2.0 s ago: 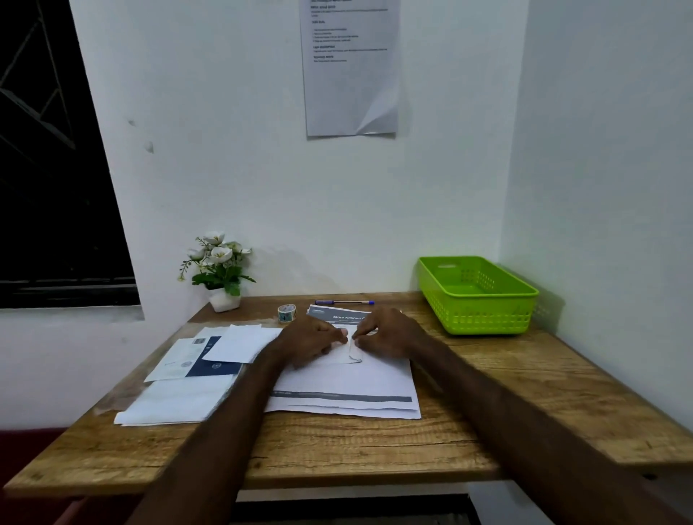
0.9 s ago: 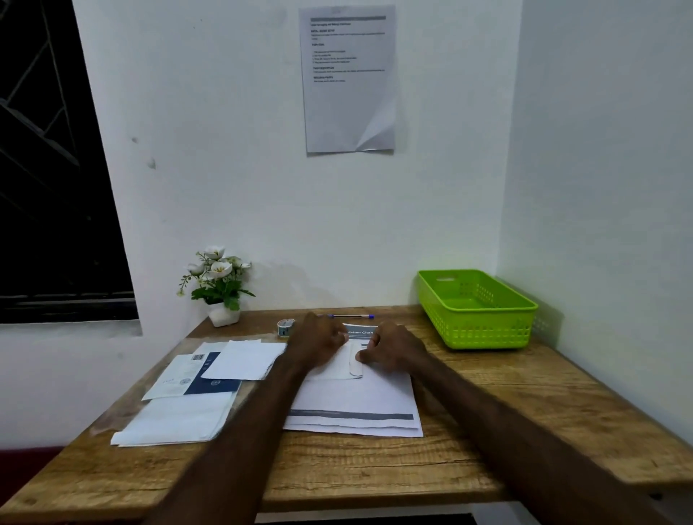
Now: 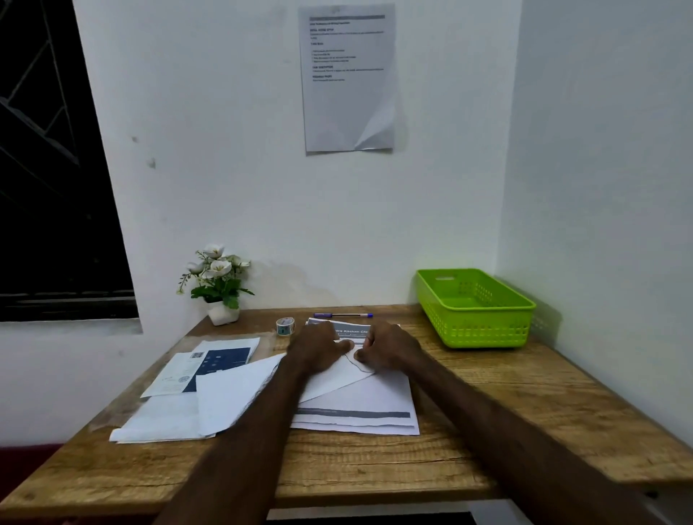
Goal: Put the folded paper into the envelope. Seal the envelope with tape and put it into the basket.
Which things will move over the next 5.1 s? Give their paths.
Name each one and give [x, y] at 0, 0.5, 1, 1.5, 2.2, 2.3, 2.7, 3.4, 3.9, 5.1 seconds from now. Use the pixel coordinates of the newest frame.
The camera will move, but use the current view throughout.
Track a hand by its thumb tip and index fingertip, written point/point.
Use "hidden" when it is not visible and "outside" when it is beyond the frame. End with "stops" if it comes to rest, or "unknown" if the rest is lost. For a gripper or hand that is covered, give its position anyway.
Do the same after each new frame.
long white envelope: [277, 382] [286, 361] [285, 343] [280, 345] [283, 345] [281, 345] [276, 341] [329, 333] [329, 378] [326, 394]
small tape roll: [285, 326] [285, 326] hidden hidden hidden hidden hidden hidden hidden [328, 309]
left hand: [350, 342]/[336, 338] [350, 300]/[351, 306] [349, 287]/[349, 292] [345, 290]/[347, 296] [348, 293]/[352, 300] [345, 290]/[348, 297] [336, 285]/[339, 291] [341, 241]/[336, 254] [311, 320]/[302, 335] [340, 307]/[336, 311]
right hand: [355, 355]/[368, 346] [350, 301]/[371, 326] [354, 319]/[354, 325] [359, 343]/[351, 344] [352, 326]/[350, 327] [349, 332]/[342, 324] [348, 345]/[338, 336] [382, 277]/[383, 276] [361, 321]/[364, 323] [357, 321]/[355, 327]

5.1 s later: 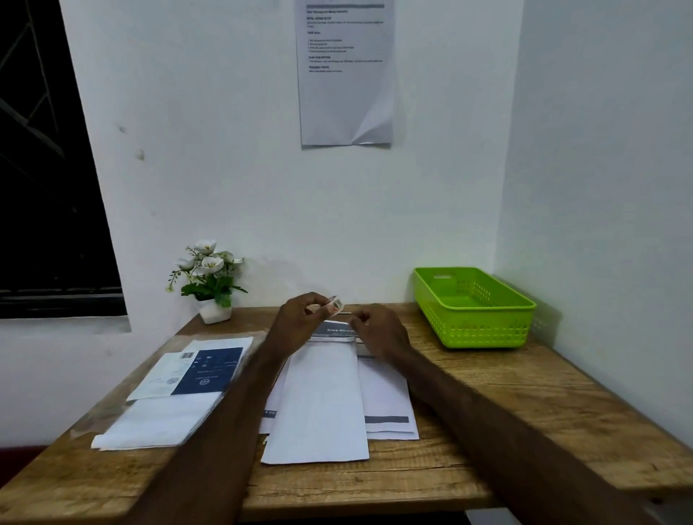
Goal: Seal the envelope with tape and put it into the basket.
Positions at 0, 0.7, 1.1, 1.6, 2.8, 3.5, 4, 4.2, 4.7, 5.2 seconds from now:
long white envelope: [321, 395] [321, 395] [321, 395] [321, 395] [321, 395] [321, 398] [332, 398] [332, 397] [331, 398] [328, 376]
small tape roll: [324, 307] [327, 306] [326, 306] [325, 304] [284, 324] [277, 324] [277, 324] [277, 324] [277, 324] hidden
small printed piece of tape: [336, 304] [342, 304] [342, 304] [341, 305] [354, 305] [351, 311] [344, 334] [344, 334] [345, 331] [357, 305]
left hand: [336, 306]/[332, 310] [340, 308]/[337, 305] [337, 306]/[332, 308] [334, 305]/[329, 308] [284, 320]/[281, 320] [338, 343]/[323, 322] [344, 341]/[329, 319] [342, 339]/[325, 320] [342, 336]/[339, 340] [332, 300]/[331, 295]
right hand: [353, 320]/[351, 326] [348, 303]/[349, 303] [348, 301]/[348, 302] [348, 303]/[345, 304] [358, 304]/[360, 306] [356, 312]/[356, 314] [344, 333]/[347, 336] [344, 334]/[348, 336] [343, 335]/[346, 335] [363, 303]/[365, 301]

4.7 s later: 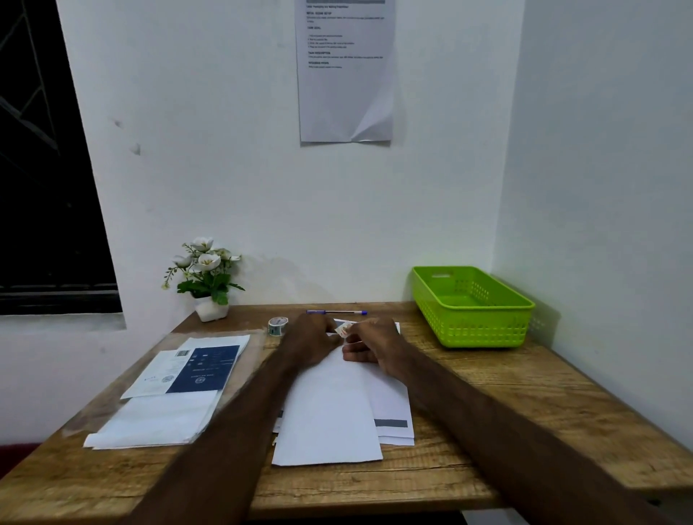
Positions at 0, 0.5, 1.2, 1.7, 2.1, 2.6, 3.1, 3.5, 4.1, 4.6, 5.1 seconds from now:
long white envelope: [328, 397] [325, 375] [326, 379] stops
small printed piece of tape: [343, 330] [355, 304] [345, 305] [349, 299] [348, 303] [347, 302] [348, 302] [346, 297] [345, 296] [352, 291] [349, 306]
left hand: [340, 335]/[336, 339] [330, 298]/[329, 294] [332, 302]/[345, 302] [342, 295]/[341, 298] [338, 294]/[339, 297] [340, 296]/[339, 297] [342, 297]/[340, 299] [336, 293]/[336, 296] [334, 292]/[335, 296] [334, 294]/[338, 297] [344, 295]/[343, 300]
right hand: [341, 334]/[343, 333] [361, 302]/[363, 300] [351, 302]/[351, 299] [348, 302]/[351, 295] [356, 302]/[359, 293] [348, 309]/[355, 294] [350, 310]/[358, 291] [343, 307]/[354, 310] [349, 301]/[355, 308] [362, 291]/[364, 295] [358, 306]/[361, 309]

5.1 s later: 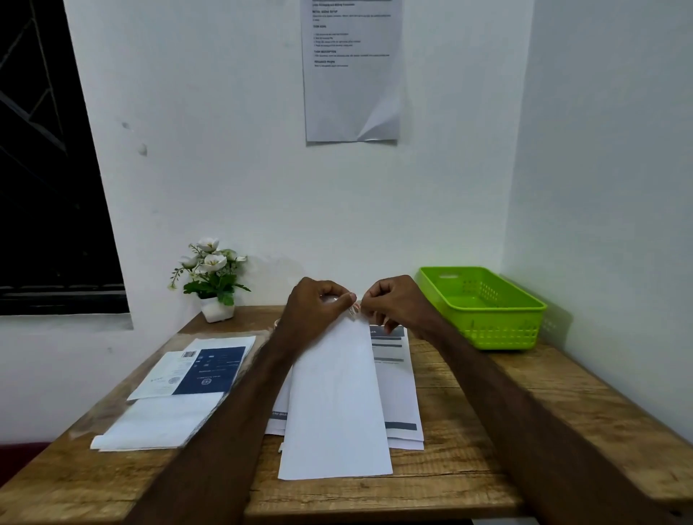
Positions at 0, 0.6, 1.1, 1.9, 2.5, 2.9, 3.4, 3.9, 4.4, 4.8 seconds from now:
left hand: [351, 296]/[350, 302] [346, 294]/[350, 299] [344, 288]/[349, 295] [337, 302]/[355, 300] [355, 303]/[355, 301] [346, 294]/[347, 295] [348, 295]/[346, 297] [351, 296]/[349, 300] [353, 293]/[349, 297] [348, 289]/[344, 294]
right hand: [366, 307]/[368, 311] [359, 303]/[363, 304] [349, 306]/[356, 309] [363, 306]/[372, 316] [358, 308]/[368, 315] [360, 305]/[367, 311] [365, 301]/[367, 310] [359, 317]/[353, 320] [359, 315]/[350, 316] [357, 310]/[347, 314]

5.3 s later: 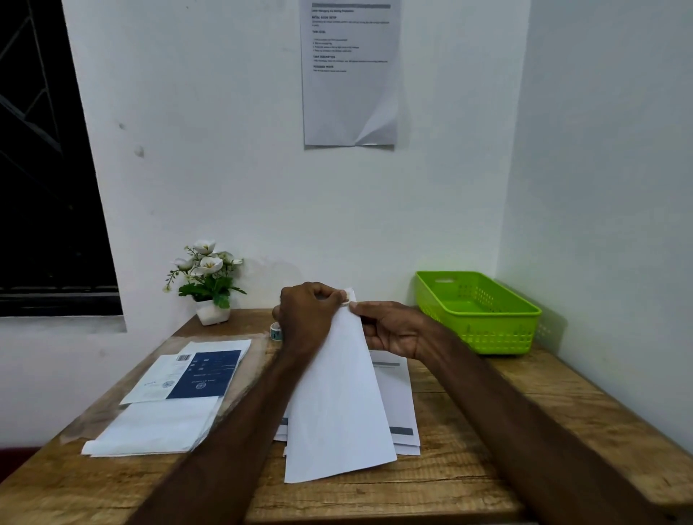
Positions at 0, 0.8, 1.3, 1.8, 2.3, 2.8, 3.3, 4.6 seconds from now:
long white envelope: [335, 380] [339, 381] [343, 378] [341, 378] [339, 368] [351, 369] [345, 366] [345, 364]
small printed piece of tape: [346, 302] [346, 301] [346, 300] [346, 300] [355, 291] [360, 290] [364, 289] hidden
left hand: [340, 289]/[337, 296] [342, 286]/[336, 297] [338, 287]/[335, 295] [344, 289]/[335, 275] [322, 270]/[307, 270] [337, 289]/[335, 293] [326, 280]/[330, 288] [321, 275]/[328, 287]
right hand: [350, 309]/[341, 313] [343, 296]/[335, 308] [345, 306]/[340, 311] [345, 306]/[341, 311] [350, 299]/[347, 303] [357, 290]/[354, 298] [363, 273]/[350, 293] [360, 283]/[352, 290]

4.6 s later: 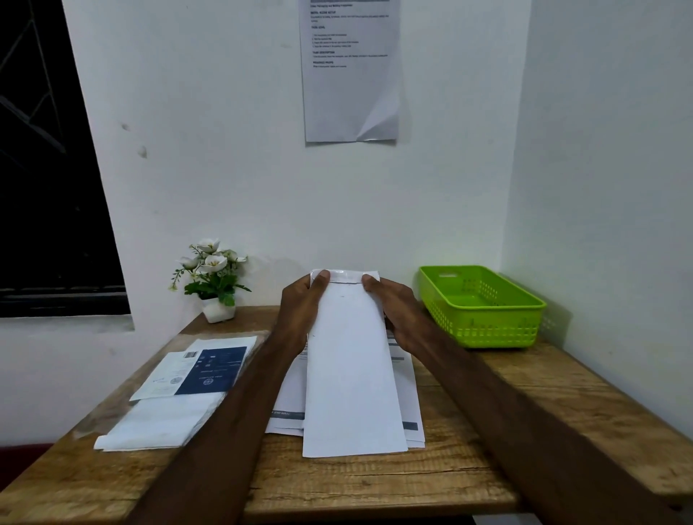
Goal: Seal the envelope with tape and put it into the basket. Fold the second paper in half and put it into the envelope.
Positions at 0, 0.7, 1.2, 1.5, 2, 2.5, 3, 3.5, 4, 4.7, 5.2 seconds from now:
long white envelope: [350, 359] [350, 359] [346, 359] [346, 359] [350, 361] [343, 357] [362, 324] [466, 225] [518, 301] [489, 303] [489, 303]
small printed piece of tape: hidden [368, 285] [364, 280] [365, 283] [367, 287] [356, 281] [367, 254] hidden hidden hidden hidden
left hand: [324, 271]/[331, 283] [324, 271]/[332, 282] [319, 271]/[327, 285] [321, 271]/[329, 284] [325, 273]/[333, 283] [309, 272]/[314, 288] [303, 269]/[319, 280] [302, 270]/[322, 284] [304, 272]/[324, 288] [296, 324]/[298, 332] [308, 340]/[310, 333]
right hand: [363, 278]/[356, 286] [367, 276]/[356, 287] [361, 290]/[353, 297] [362, 295]/[354, 300] [368, 279]/[359, 294] [365, 375]/[355, 366] [384, 342]/[383, 336] [501, 239]/[491, 237] [448, 279]/[453, 274] [377, 328]/[377, 326] [382, 339]/[379, 333]

